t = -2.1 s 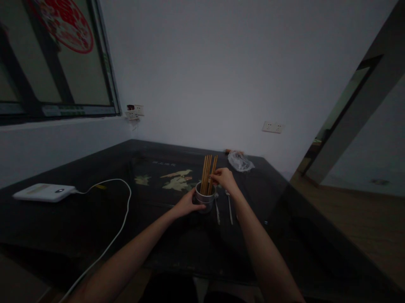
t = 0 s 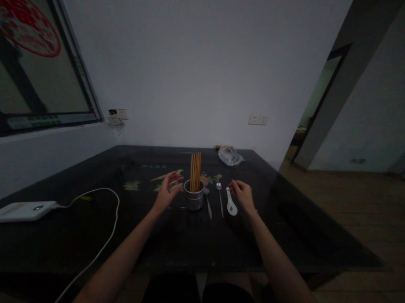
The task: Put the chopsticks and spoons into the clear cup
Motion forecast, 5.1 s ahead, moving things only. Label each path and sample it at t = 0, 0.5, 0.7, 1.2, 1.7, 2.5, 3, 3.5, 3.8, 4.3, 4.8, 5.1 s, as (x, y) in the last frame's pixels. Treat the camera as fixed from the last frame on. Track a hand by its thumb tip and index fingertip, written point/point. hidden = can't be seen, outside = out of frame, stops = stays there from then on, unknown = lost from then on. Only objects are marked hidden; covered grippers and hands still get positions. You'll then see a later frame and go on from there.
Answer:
metal spoon with wide handle: (208, 203) (208, 203) (208, 203) (208, 200) (210, 198) (214, 199) (215, 199) (214, 215) (181, 177) (177, 175) (184, 178) (185, 177)
left hand: (182, 184)/(178, 173) (211, 207)/(215, 206) (216, 216)/(214, 214) (212, 215)/(208, 211) (213, 208)/(211, 205) (213, 203)/(214, 204) (214, 205)/(214, 206) (219, 213)/(214, 218) (183, 170)/(182, 176) (176, 169)/(175, 170) (180, 170)/(181, 172) (184, 173)/(185, 175)
right hand: (232, 180)/(229, 187) (233, 179)/(230, 186) (233, 179)/(230, 186) (232, 180)/(229, 187) (232, 180)/(229, 187) (231, 180)/(228, 187) (230, 181)/(227, 188) (228, 183)/(225, 189) (224, 184)/(221, 191) (201, 183)/(205, 177) (189, 201)/(198, 180) (191, 201)/(199, 180)

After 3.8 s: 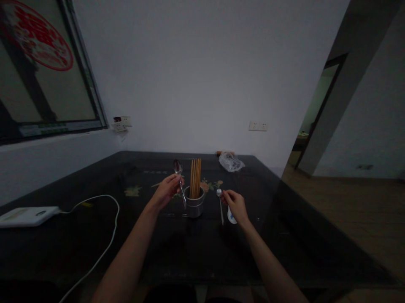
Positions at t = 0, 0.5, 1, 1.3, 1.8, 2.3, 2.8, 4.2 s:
metal spoon with wide handle: (180, 183) (175, 181) (183, 184) (184, 183) (188, 184) stops
left hand: (182, 177)/(181, 182) (175, 175)/(175, 176) (180, 176)/(181, 178) (184, 179)/(185, 181) (188, 184)/(188, 188) (188, 185)/(189, 183) (186, 183)/(186, 182) (186, 184)/(185, 185)
right hand: (223, 191)/(220, 197) (201, 190)/(205, 183) (189, 208)/(197, 186) stops

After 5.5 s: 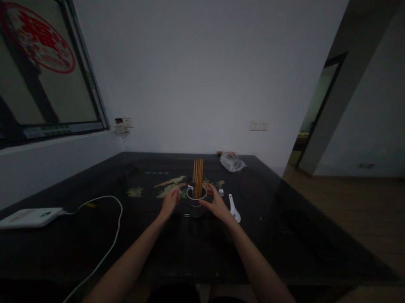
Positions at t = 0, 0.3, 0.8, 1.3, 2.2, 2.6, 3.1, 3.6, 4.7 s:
metal spoon with thin handle: (221, 194) (221, 194) (221, 194) (212, 206) (212, 186) (204, 175) (197, 180) (199, 184) (201, 183)
left hand: (181, 187)/(178, 197) (187, 192)/(184, 197) (183, 190)/(185, 188) (184, 190)/(187, 186) (194, 196)/(193, 189) (201, 207)/(195, 189) stops
right hand: (199, 202)/(206, 183) (219, 184)/(218, 182) (222, 191)/(223, 192) (223, 194)/(221, 195) (220, 180)/(220, 182) (224, 167)/(227, 170) (204, 178)/(206, 181) (202, 184)/(203, 188) (208, 183)/(205, 186)

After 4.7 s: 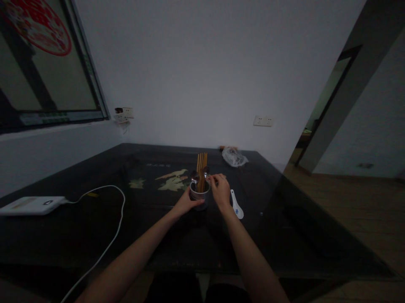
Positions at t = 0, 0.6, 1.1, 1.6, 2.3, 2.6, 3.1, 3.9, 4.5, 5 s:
left hand: (204, 201)/(199, 184) (201, 197)/(195, 181) (190, 183)/(181, 169) (186, 183)/(183, 170) (235, 203)/(238, 202) (237, 206)/(239, 205) (237, 211)/(239, 209) (238, 211)/(239, 208) (238, 213)/(239, 212) (241, 208)/(240, 208)
right hand: (212, 177)/(208, 180) (222, 177)/(219, 182) (235, 185)/(233, 187) (237, 186)/(234, 189) (243, 186)/(240, 188) (244, 186)/(241, 188) (242, 186)/(240, 189) (243, 186)/(241, 188) (243, 186)/(241, 188) (248, 184)/(246, 187)

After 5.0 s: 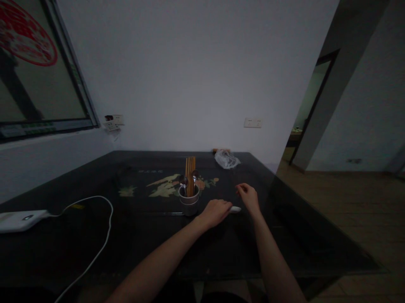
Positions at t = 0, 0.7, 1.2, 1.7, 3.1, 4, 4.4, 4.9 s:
wooden chopsticks: (190, 175) (190, 175) (190, 175) (190, 175) (190, 175) (190, 175) (189, 172) (199, 172)
clear cup: (189, 200) (189, 200) (189, 202) (189, 203) (189, 204) (189, 202) (191, 201) (199, 201)
metal spoon with wide handle: (183, 184) (183, 184) (183, 184) (183, 184) (183, 184) (183, 184) (186, 182) (195, 182)
metal spoon with thin handle: (194, 178) (194, 178) (194, 178) (194, 178) (194, 178) (194, 178) (197, 179) (205, 178)
white ceramic spoon: (233, 209) (196, 172) (189, 182) (192, 193) (193, 193) (192, 193) (193, 194) (202, 193)
left hand: (231, 211)/(231, 210) (196, 176)/(196, 170) (188, 181)/(188, 175) (190, 185)/(192, 183) (191, 187)/(193, 189) (177, 188)/(182, 184) (185, 196)/(186, 187) (198, 202)/(196, 191)
right hand: (238, 186)/(236, 188) (222, 183)/(221, 182) (193, 193)/(201, 181) (189, 199)/(195, 183) (191, 199)/(195, 184) (189, 203)/(195, 184) (187, 209)/(194, 190) (198, 207)/(201, 191)

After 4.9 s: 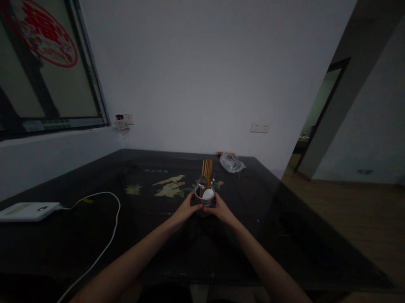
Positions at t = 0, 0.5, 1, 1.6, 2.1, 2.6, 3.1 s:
wooden chopsticks: (208, 174) (227, 173) (244, 173) stops
clear cup: (204, 203) (224, 201) (241, 199) stops
metal spoon with wide handle: (202, 184) (222, 184) (239, 183) stops
metal spoon with thin handle: (213, 181) (232, 180) (249, 179) stops
white ceramic spoon: (208, 195) (229, 195) (245, 193) stops
left hand: (203, 204)/(202, 193) (225, 205)/(220, 191) (237, 208)/(235, 193) (239, 209)/(236, 193) (222, 203)/(223, 195) (204, 219)/(203, 224) (203, 219)/(201, 225)
right hand: (203, 209)/(207, 193) (225, 208)/(226, 192) (241, 205)/(242, 193) (244, 205)/(245, 194) (260, 207)/(265, 197) (210, 214)/(209, 217) (211, 217)/(210, 221)

